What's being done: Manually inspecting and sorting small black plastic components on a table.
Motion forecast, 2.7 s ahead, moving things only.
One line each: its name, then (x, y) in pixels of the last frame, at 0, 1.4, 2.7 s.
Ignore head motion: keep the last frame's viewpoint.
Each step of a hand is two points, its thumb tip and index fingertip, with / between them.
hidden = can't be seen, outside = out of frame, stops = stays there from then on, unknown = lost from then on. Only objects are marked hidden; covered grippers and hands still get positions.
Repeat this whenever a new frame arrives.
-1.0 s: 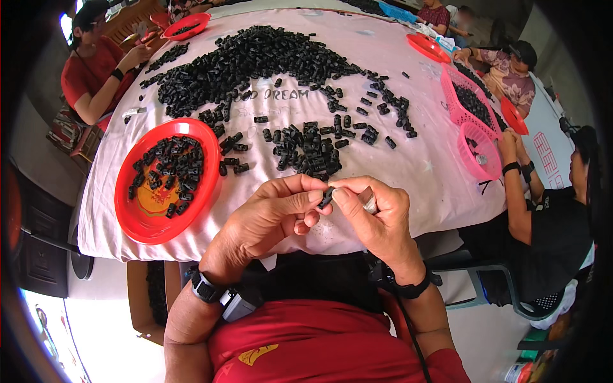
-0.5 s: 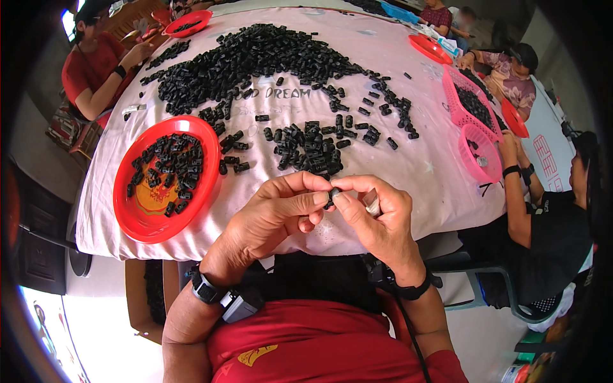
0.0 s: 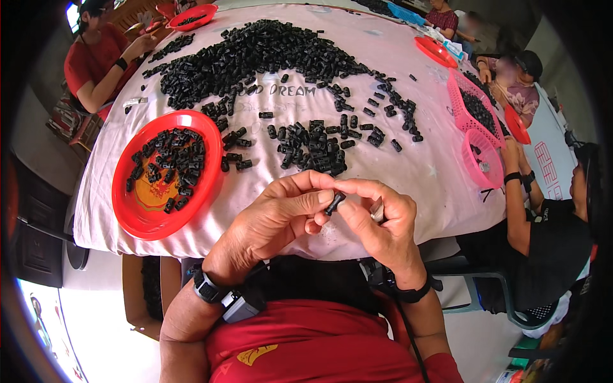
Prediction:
small black plastic component: (334, 203) (335, 204) (339, 187)
small metal trimming blade: (377, 210) (361, 210) (380, 209)
right hand: (345, 206)/(342, 185) (320, 228)/(352, 203) (347, 206)/(354, 189)

